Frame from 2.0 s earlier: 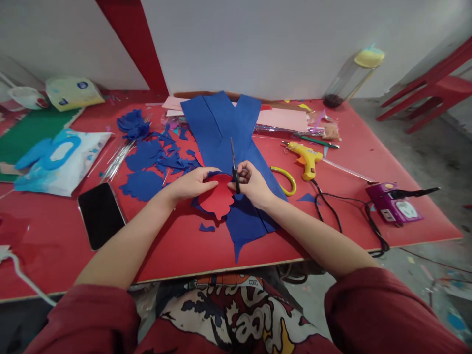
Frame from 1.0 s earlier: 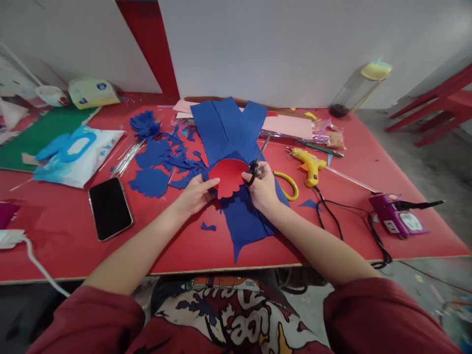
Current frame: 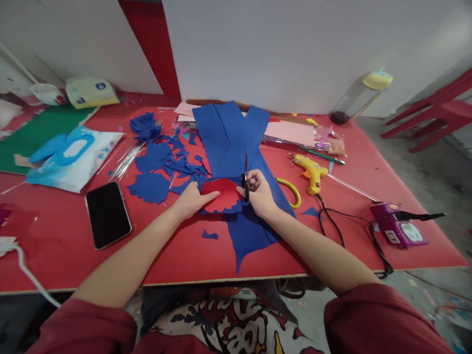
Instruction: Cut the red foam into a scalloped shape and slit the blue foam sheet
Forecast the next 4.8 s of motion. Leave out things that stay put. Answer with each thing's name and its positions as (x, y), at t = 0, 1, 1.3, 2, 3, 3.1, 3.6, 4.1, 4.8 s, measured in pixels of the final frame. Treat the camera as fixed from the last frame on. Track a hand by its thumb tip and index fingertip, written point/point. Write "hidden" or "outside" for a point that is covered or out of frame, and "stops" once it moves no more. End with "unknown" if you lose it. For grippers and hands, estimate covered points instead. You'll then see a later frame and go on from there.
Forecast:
red scalloped foam with blue backing piece: (221, 195) (218, 189) (210, 179) (211, 152) (217, 165) (217, 165) (219, 165) stops
left hand: (223, 192)/(220, 189) (216, 185)/(214, 184) (207, 175)/(204, 176) (208, 145)/(208, 144) (210, 159)/(207, 166) (212, 159)/(209, 164) (216, 159)/(216, 161) (217, 162)/(218, 165) (217, 162)/(215, 166)
right hand: (235, 191)/(250, 180) (238, 187)/(251, 180) (239, 185)/(247, 181) (246, 188)/(244, 184) (249, 194)/(248, 194) (248, 194)/(248, 194) (249, 193)/(250, 192) stops

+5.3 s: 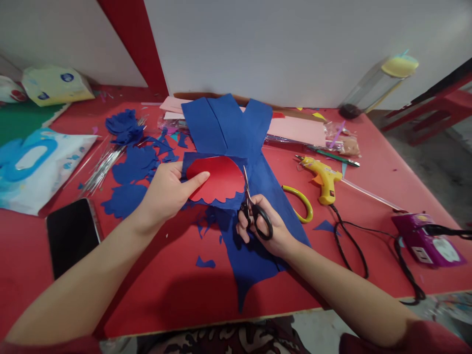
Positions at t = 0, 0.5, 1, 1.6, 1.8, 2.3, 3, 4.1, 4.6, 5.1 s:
left hand: (211, 174)/(211, 175) (211, 178)/(209, 182) (214, 177)/(213, 180) (214, 178)/(212, 182) (215, 178)/(214, 180) (215, 179)/(212, 180) (213, 182)/(212, 185) (213, 182)/(212, 183) (212, 183)/(209, 187) (213, 181)/(208, 151)

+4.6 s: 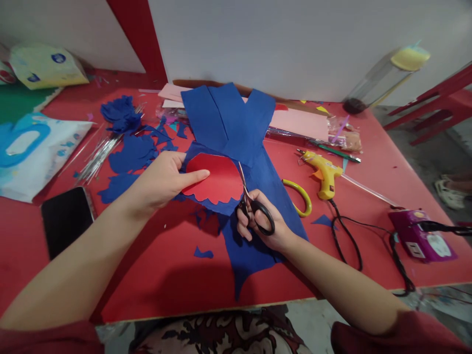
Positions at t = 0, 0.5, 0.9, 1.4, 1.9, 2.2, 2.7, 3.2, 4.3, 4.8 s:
left hand: (212, 173)/(208, 178) (213, 171)/(208, 139) (210, 175)/(212, 182) (213, 174)/(219, 172) stops

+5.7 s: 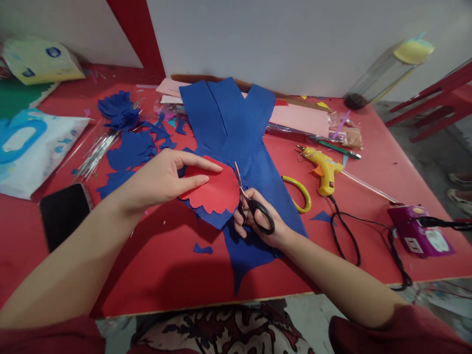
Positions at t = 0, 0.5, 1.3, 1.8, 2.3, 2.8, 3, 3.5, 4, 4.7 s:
red scalloped foam with blue backing piece: (211, 186) (210, 186) (211, 189) (210, 191) (209, 190) (208, 192) (207, 192) (207, 193) (206, 194) (200, 196)
left hand: (212, 176)/(220, 172) (212, 176)/(221, 170) (210, 179)/(220, 172) (212, 181)/(221, 174) (210, 181)/(220, 174) (208, 183)/(222, 176) (208, 182)/(222, 176) (208, 183)/(220, 177) (208, 184)/(220, 176) (202, 186)/(215, 180)

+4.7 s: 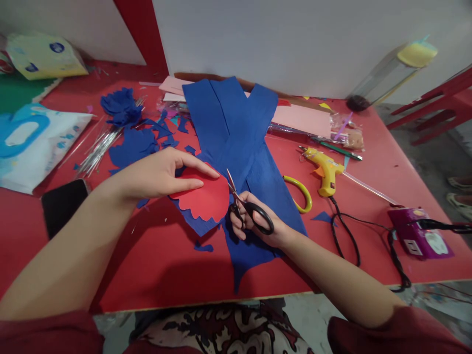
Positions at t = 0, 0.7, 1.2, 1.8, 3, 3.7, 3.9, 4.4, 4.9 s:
red scalloped foam with blue backing piece: (202, 194) (204, 199) (200, 200) (196, 205) (195, 206) (197, 210) stops
black-handled scissors: (239, 202) (239, 202) (237, 203) (234, 207) stops
left hand: (204, 183)/(217, 178) (208, 186)/(221, 182) (202, 187)/(217, 184) (198, 192)/(215, 190) (198, 193)/(215, 192) (200, 197)/(218, 196) stops
right hand: (255, 214)/(244, 208) (254, 213)/(244, 209) (253, 214)/(243, 210) (251, 219)/(241, 214) (248, 219)/(241, 213) (248, 221)/(240, 214) (247, 221)/(240, 214) (253, 223)/(239, 216) (248, 222)/(240, 214)

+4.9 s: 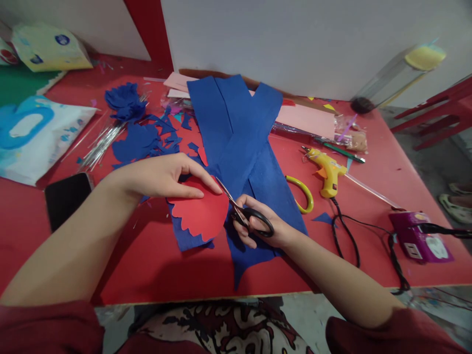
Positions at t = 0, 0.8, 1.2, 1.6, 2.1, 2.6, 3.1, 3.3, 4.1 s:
left hand: (204, 196)/(222, 195) (205, 196)/(222, 195) (206, 200)/(225, 200) (205, 198)/(224, 198) (208, 199)/(225, 200) (208, 200)/(227, 200) (209, 200)/(228, 201) (211, 198)/(227, 201) (210, 183)/(222, 190)

